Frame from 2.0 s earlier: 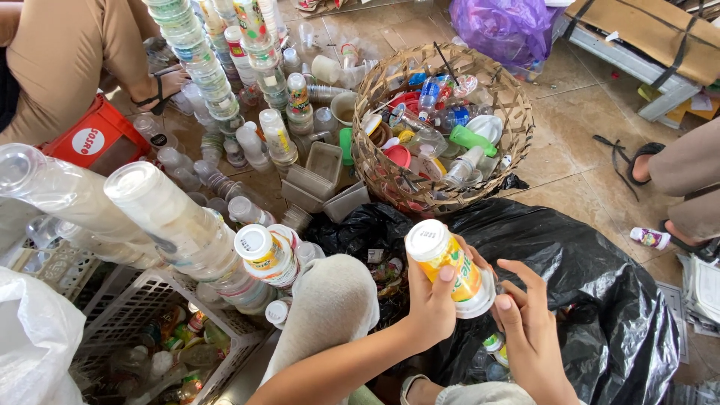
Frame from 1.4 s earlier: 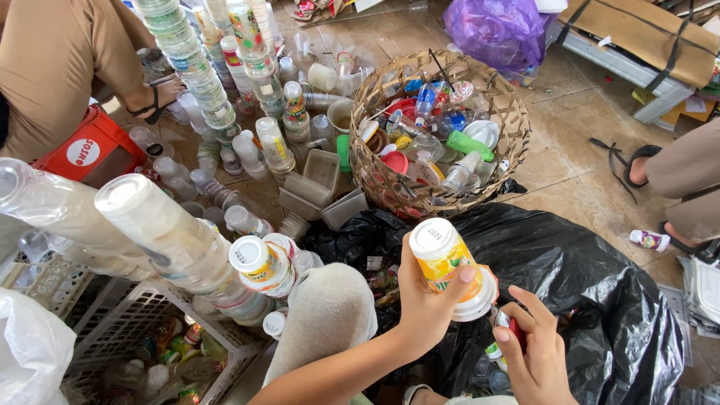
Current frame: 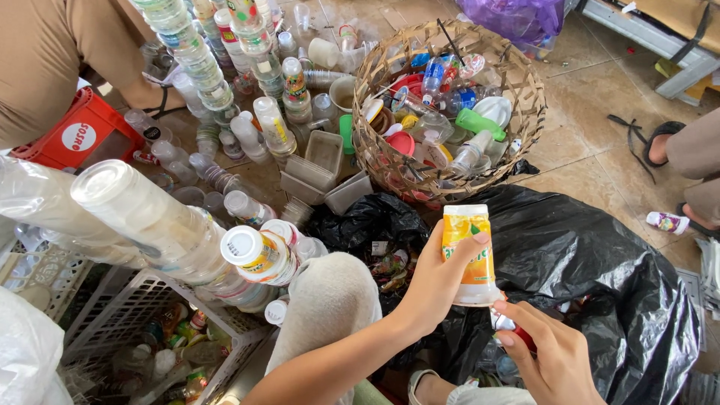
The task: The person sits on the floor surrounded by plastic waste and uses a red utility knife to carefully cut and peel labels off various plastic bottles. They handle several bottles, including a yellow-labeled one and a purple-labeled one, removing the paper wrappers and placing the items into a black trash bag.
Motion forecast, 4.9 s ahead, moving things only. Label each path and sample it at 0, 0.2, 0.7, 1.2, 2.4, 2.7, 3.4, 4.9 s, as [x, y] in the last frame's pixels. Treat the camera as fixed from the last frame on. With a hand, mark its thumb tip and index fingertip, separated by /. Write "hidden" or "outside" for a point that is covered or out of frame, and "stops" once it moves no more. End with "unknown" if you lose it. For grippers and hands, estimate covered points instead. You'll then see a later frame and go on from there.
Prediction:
yellow-labeled plastic cup: [469, 255] [472, 257] [470, 255] [464, 263] [459, 260] [462, 259] [462, 257] [422, 268]
red utility knife: [515, 331] [518, 333] [516, 334] [523, 326] [529, 329] [518, 335] [519, 330] [468, 325]
left hand: [479, 239]/[481, 228] [481, 241]/[482, 231] [478, 242]/[480, 230] [475, 252]/[468, 240] [464, 246]/[461, 237] [467, 247]/[465, 239] [468, 244]/[463, 237] [434, 271]/[416, 232]
right hand: [498, 336]/[499, 307] [502, 338]/[501, 310] [497, 336]/[497, 306] [505, 328]/[509, 299] [516, 329]/[518, 311] [498, 340]/[499, 305] [502, 331]/[501, 303] [467, 322]/[489, 282]

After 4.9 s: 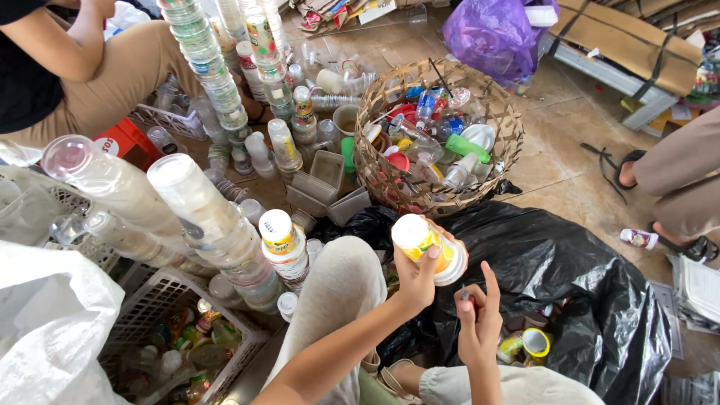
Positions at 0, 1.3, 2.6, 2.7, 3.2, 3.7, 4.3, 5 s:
yellow-labeled plastic cup: [429, 247] [416, 288] [458, 250] [456, 253] [453, 256] [453, 260] [447, 250] [448, 251]
red utility knife: [466, 301] hidden hidden hidden hidden hidden [479, 309] [477, 314]
left hand: [439, 249]/[424, 218] [424, 283]/[414, 267] [474, 251]/[459, 233] [474, 253]/[459, 233] [468, 265]/[463, 234] [464, 274]/[464, 239] [445, 247]/[440, 210] [457, 249]/[442, 218]
right hand: [465, 298]/[483, 267] [449, 337]/[468, 302] [492, 286]/[505, 262] [492, 286]/[505, 261] [492, 288]/[496, 265] [488, 294]/[496, 272] [479, 304]/[503, 279] [470, 309]/[504, 288]

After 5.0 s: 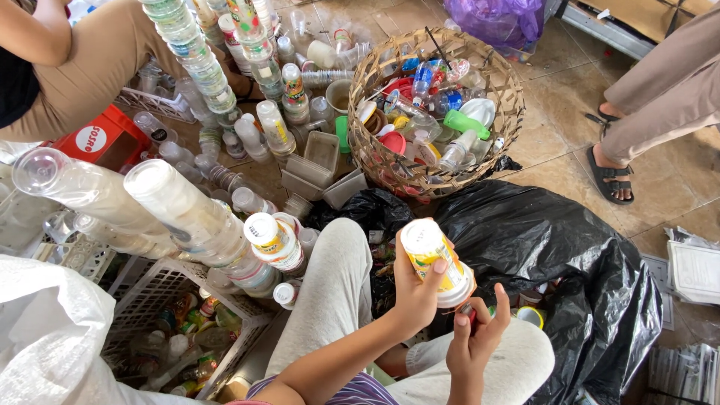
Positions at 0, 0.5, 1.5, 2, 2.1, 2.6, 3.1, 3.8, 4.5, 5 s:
yellow-labeled plastic cup: [436, 261] [446, 274] [438, 271] [450, 281] [449, 281] [452, 293] [437, 276] [421, 274] [291, 325] [270, 300]
red utility knife: [469, 317] [477, 320] [464, 321] [471, 335] [468, 338] [473, 339] [476, 331] [472, 300] [427, 316] [423, 316]
left hand: [445, 260]/[431, 225] [456, 279]/[438, 236] [459, 278]/[438, 235] [469, 298]/[455, 242] [468, 301]/[457, 238] [469, 316]/[464, 249] [454, 296]/[451, 236] [434, 290]/[440, 239] [307, 330]/[284, 301] [281, 305]/[257, 288]
right hand: [463, 313]/[498, 289] [474, 312]/[506, 287] [491, 314]/[489, 275] [504, 313]/[498, 277] [504, 322]/[490, 283] [507, 321]/[497, 280] [470, 310]/[470, 297] [458, 278]/[454, 281] [412, 288]/[417, 290] [409, 284]/[412, 285]

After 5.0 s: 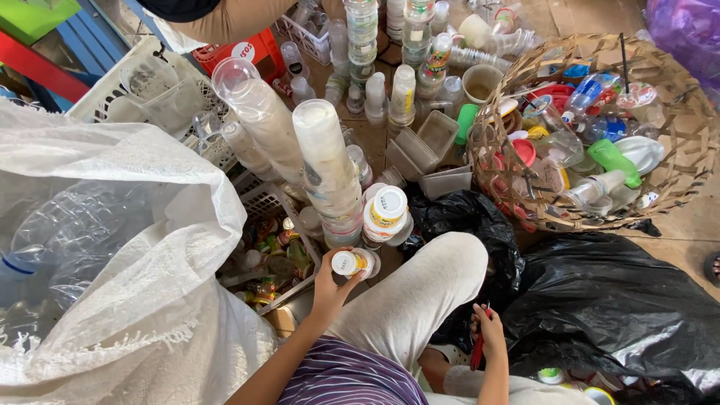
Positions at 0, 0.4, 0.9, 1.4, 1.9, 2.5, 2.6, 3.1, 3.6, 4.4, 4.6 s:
yellow-labeled plastic cup: [353, 264] [364, 265] [367, 270] [365, 269] [388, 276] stops
red utility knife: [479, 342] [478, 343] [476, 346] [473, 345] [492, 351] [537, 395] outside hidden hidden [554, 404] outside
green-labeled plastic cup: hidden hidden hidden hidden [569, 390] [569, 390] [569, 390] [569, 390] [564, 375] [553, 344] [539, 331]
left hand: [363, 275]/[346, 249] [376, 275]/[364, 251] [374, 280]/[370, 255] [371, 283]/[369, 257] [382, 290]/[382, 265] [523, 363]/[508, 365] [513, 363]/[526, 349] [461, 365]/[453, 364] [464, 361]/[457, 356] [581, 334]/[592, 349] [565, 313]/[573, 323]
right hand: [477, 305]/[479, 306] [475, 306]/[476, 307] [475, 309]/[475, 309] [474, 308]/[473, 309] [482, 322]/[493, 317] [542, 363]/[542, 358] [587, 381]/[582, 375] [553, 383]/[554, 394] [529, 379]/[530, 390] [544, 393]/[563, 386] [544, 387]/[573, 390]

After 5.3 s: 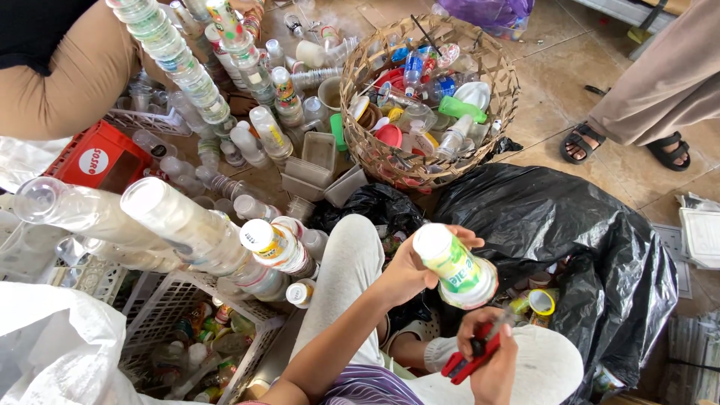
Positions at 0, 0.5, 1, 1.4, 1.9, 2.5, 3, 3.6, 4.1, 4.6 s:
red utility knife: [475, 352] [493, 353] [590, 338] [601, 350] [589, 354] [580, 355] [550, 374] [538, 378] [496, 308] [581, 330]
green-labeled plastic cup: [454, 267] [469, 286] [494, 286] [498, 295] [497, 300] [494, 304] [486, 311] [474, 321] [457, 292] [548, 288]
left hand: [432, 282]/[458, 233] [431, 304]/[457, 257] [483, 330]/[459, 274] [477, 334]/[465, 282] [479, 343]/[464, 285] [475, 340]/[463, 301] [467, 337]/[468, 277] [460, 337]/[465, 290] [424, 299]/[438, 264] [476, 274]/[490, 268]
right hand: [503, 324]/[478, 318] [493, 331]/[502, 319] [554, 302]/[560, 307] [559, 312]/[566, 316] [556, 319]/[564, 319] [554, 324]/[561, 316] [504, 348]/[528, 337] [495, 355]/[511, 343] [461, 310]/[480, 280] [548, 307]/[576, 305]

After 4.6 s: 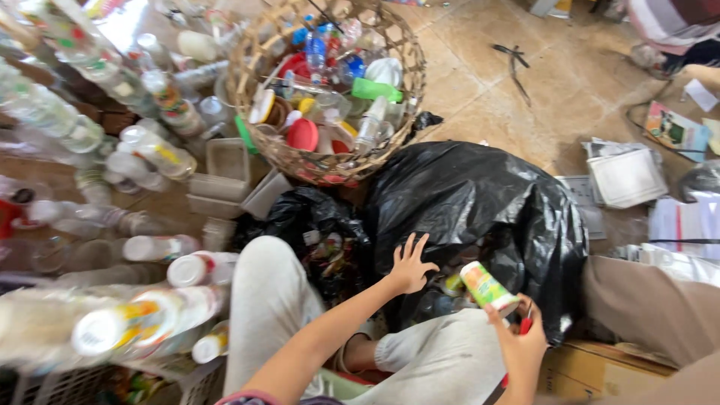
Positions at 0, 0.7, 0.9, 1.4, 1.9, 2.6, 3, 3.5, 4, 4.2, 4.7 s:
red utility knife: [524, 327] [534, 279] [536, 268] [540, 244] [527, 245] hidden hidden hidden hidden hidden hidden
green-labeled plastic cup: [488, 288] [444, 236] [464, 217] hidden hidden hidden hidden hidden hidden hidden hidden
large black trash bag: [481, 219] [486, 213] [484, 218] [469, 216] [471, 200] [474, 188] [472, 199] [476, 208] [479, 220] [481, 220] [478, 227]
left hand: [422, 277]/[435, 267] [406, 209]/[413, 191] [400, 210]/[415, 191] [441, 205]/[441, 201] [445, 211]/[460, 205] [422, 207]/[435, 200] [418, 207]/[430, 193] [405, 230]/[410, 206] [392, 262]/[398, 242] [391, 283]/[394, 258] [366, 333]/[367, 314]
right hand: [491, 311]/[516, 300] [438, 244]/[461, 236] [467, 229]/[490, 220] [516, 207]/[512, 202] [476, 212]/[474, 219] [430, 242]/[434, 239] [422, 252]/[427, 247] [444, 259]/[448, 252] [434, 266]/[454, 250] [439, 230]/[446, 239] [458, 233]/[461, 241]

